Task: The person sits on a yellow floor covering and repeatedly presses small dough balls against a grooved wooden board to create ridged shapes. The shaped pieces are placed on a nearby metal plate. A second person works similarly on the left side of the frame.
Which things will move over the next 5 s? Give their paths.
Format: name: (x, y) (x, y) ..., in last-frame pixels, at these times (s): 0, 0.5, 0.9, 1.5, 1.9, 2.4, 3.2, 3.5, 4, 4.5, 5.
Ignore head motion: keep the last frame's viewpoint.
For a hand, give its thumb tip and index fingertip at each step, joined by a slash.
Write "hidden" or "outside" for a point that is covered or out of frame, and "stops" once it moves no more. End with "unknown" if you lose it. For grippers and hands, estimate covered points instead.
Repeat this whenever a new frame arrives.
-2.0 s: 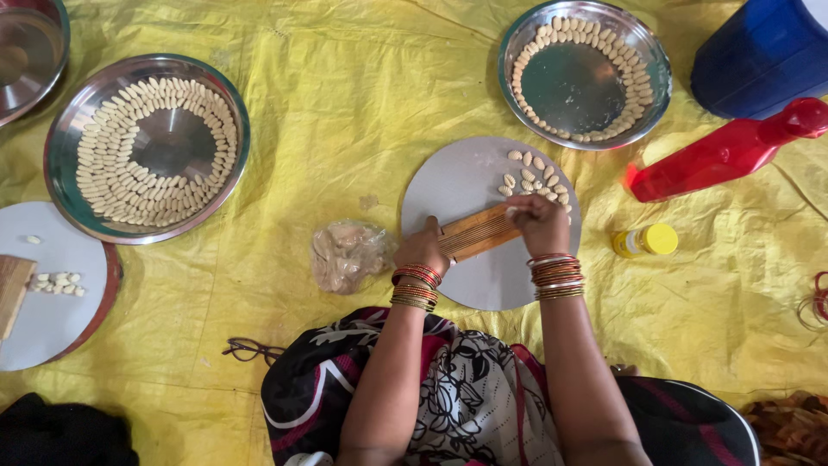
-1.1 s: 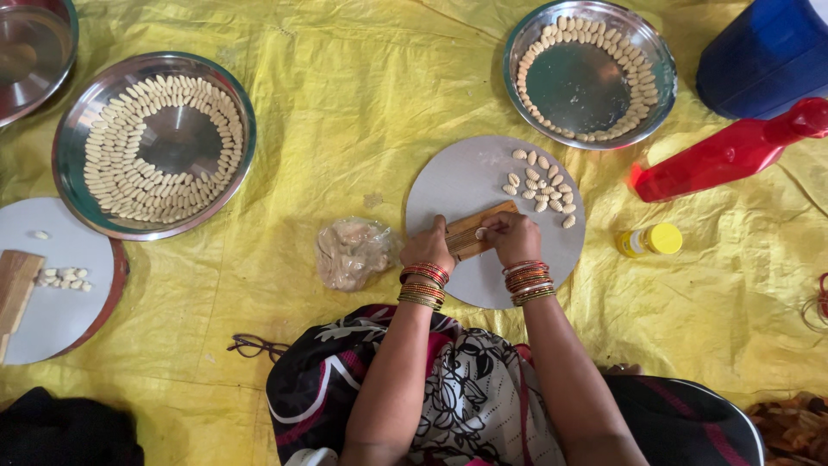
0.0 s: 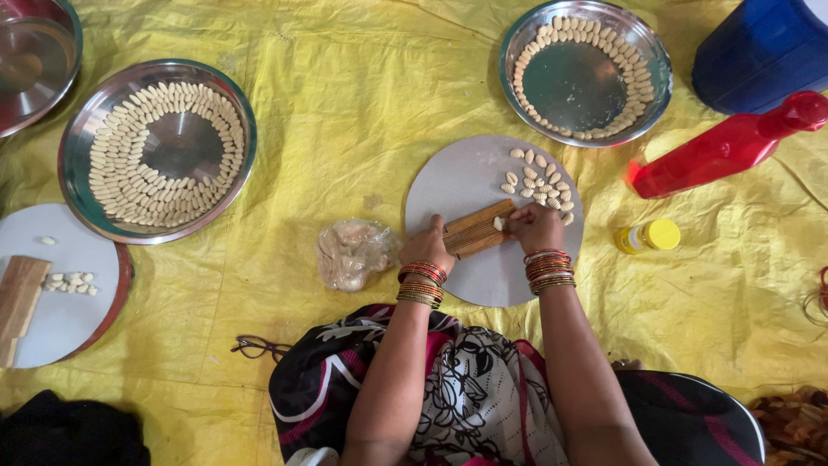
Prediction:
small dough piece: hidden hidden hidden hidden (474, 236) (484, 231) (500, 225) (507, 222) (514, 219) (519, 220) hidden
right hand: (509, 222)/(513, 220) (520, 217)/(516, 211) (512, 223)/(512, 215) (494, 227)/(493, 218) (479, 236)/(481, 231) (482, 233)/(491, 225) (505, 225)/(508, 218) (512, 222)/(516, 215) (525, 220)/(523, 217) (538, 206)/(531, 205) (545, 194)/(544, 192)

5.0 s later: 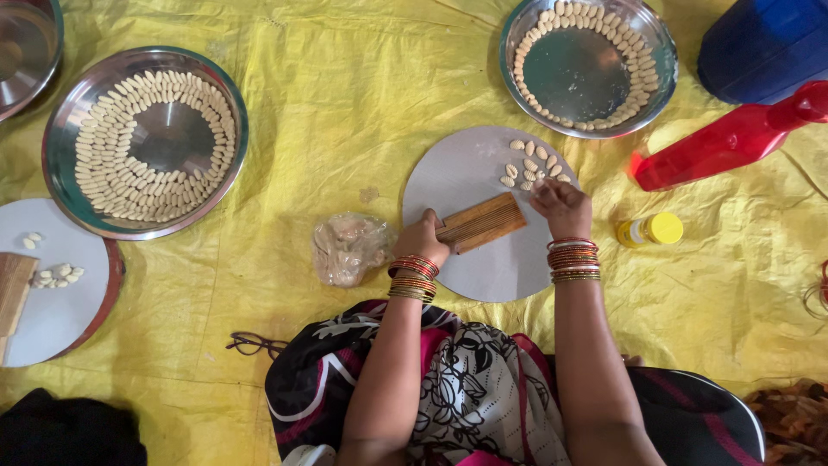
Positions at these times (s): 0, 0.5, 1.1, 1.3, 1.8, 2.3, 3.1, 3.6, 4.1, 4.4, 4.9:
small dough piece: hidden hidden hidden hidden hidden (498, 189) (484, 195) (452, 216) (443, 226) (437, 232) (453, 229)
left hand: (451, 247)/(436, 226) (445, 196)/(428, 177) (460, 202)/(466, 206) (461, 205)/(458, 196) (444, 214)/(432, 185) (457, 209)/(433, 222) (448, 252)/(426, 229) stops
right hand: (541, 185)/(540, 182) (456, 235)/(443, 221) (460, 225)/(463, 219) (464, 217)/(465, 211) (518, 193)/(520, 178) (529, 190)/(517, 185) (507, 195)/(498, 196) (490, 215)/(486, 206) (464, 230)/(462, 223) (467, 231)/(469, 221) (480, 223)/(480, 215)

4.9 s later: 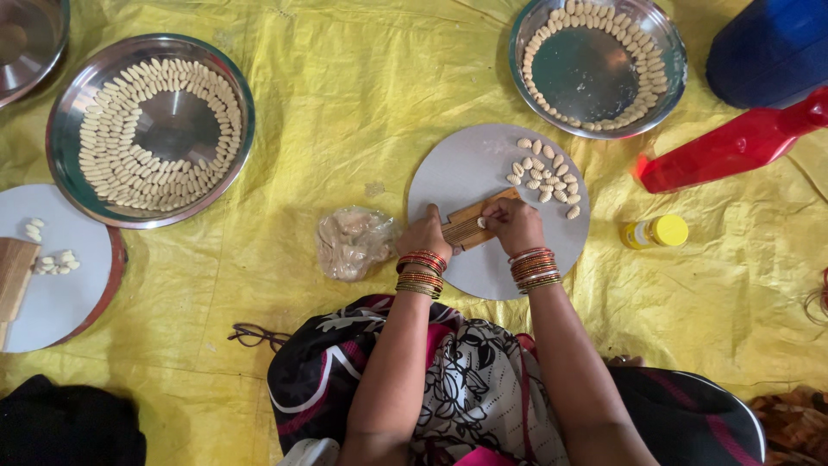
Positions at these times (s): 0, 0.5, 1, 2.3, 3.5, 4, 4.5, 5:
large dough lump: hidden hidden hidden (453, 258) (470, 245) (467, 255) (462, 247) (465, 260)
small dough piece: (481, 223) (495, 219) (519, 192) stops
left hand: (456, 249)/(433, 221) (450, 248)/(432, 217) (450, 250)/(433, 219) (460, 197)/(468, 189) (471, 203)/(466, 192) (475, 204)/(484, 201) (453, 191)/(447, 176) (475, 208)/(476, 191)
right hand: (487, 221)/(488, 213) (499, 216)/(499, 210) (502, 207)/(507, 201) (470, 248)/(464, 221) (476, 223)/(484, 217) (492, 214)/(499, 207) (494, 220)/(482, 211) (481, 229)/(478, 225)

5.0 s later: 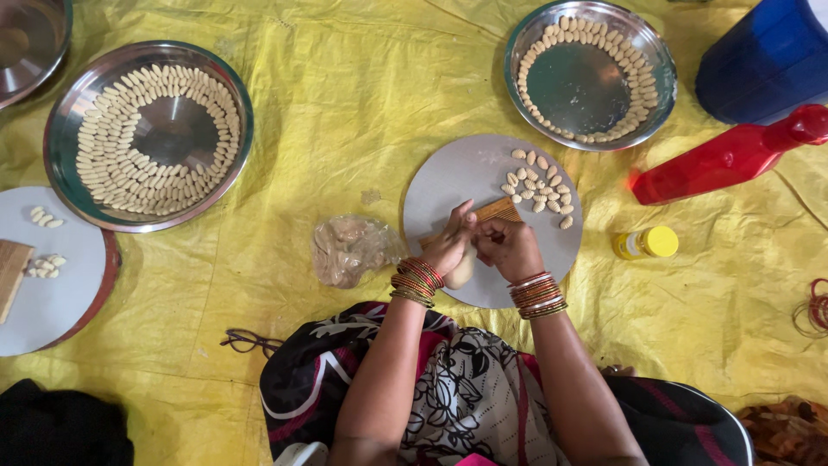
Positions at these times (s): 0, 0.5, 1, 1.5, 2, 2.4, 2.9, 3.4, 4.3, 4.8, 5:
large dough lump: (459, 268) (463, 269) (453, 244) (439, 237) (441, 245) hidden hidden hidden hidden hidden hidden
small dough piece: hidden hidden (517, 207) (515, 212) (508, 219) (508, 216) (506, 223) (475, 232) (479, 229) (485, 225) (488, 224)
left hand: (469, 217)/(470, 200) (483, 231)/(489, 210) (464, 228)/(457, 193) (434, 219)/(423, 184) (448, 224)/(445, 196) (451, 250)/(436, 220) (449, 254)/(442, 222) (443, 257)/(442, 224) stops
right hand: (475, 237)/(472, 234) (511, 218)/(513, 208) (524, 210)/(511, 210) (514, 212)/(506, 216) (512, 218)/(500, 208) (523, 209)/(514, 213) (515, 215)/(510, 213) (478, 235)/(477, 225) (480, 228)/(487, 224) (489, 226)/(495, 218) (495, 224)/(500, 216)

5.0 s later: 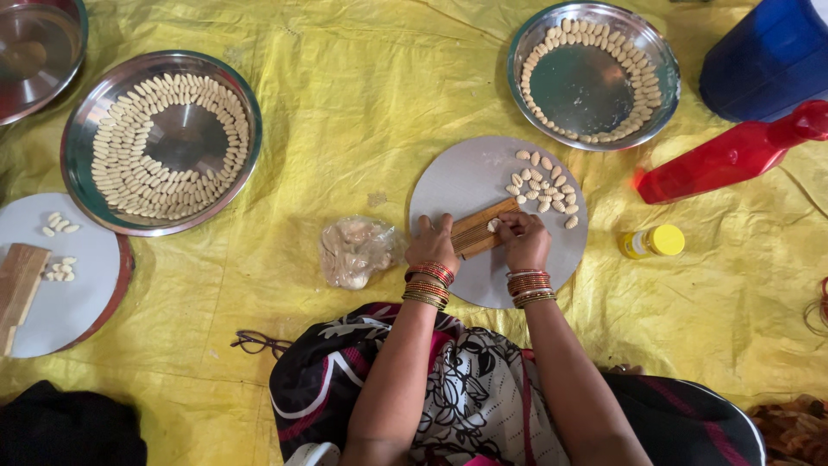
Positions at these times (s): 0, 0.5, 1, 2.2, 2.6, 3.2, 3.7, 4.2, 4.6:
small dough piece: hidden hidden hidden (511, 220) (470, 238) (476, 237) (490, 231) (503, 225) (511, 222)
right hand: (499, 225)/(504, 217) (507, 222)/(511, 218) (521, 216)/(521, 212) (524, 214)/(514, 211) (474, 239)/(470, 230) (481, 236)/(481, 228) (497, 231)/(496, 223) (511, 225)/(512, 218) (520, 223)/(522, 216)

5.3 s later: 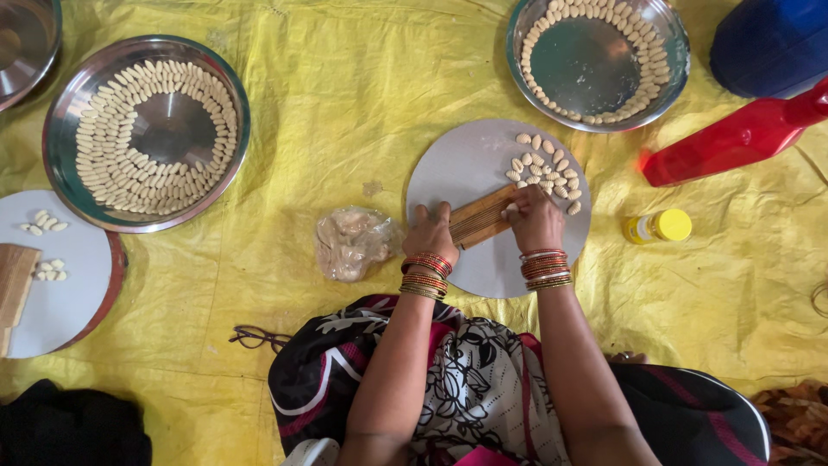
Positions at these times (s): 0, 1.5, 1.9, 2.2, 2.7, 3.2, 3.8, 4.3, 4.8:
small dough piece: hidden (482, 218) (477, 220) (472, 221) (480, 217) (489, 213) (499, 209) (501, 209) (509, 213)
right hand: (506, 211)/(517, 198) (491, 219)/(483, 208) (469, 226)/(467, 219) (473, 224)/(475, 216) (484, 217)/(487, 208) (496, 212)/(498, 204) (508, 209)/(511, 202) (529, 198)/(529, 193) (509, 213)/(517, 209)

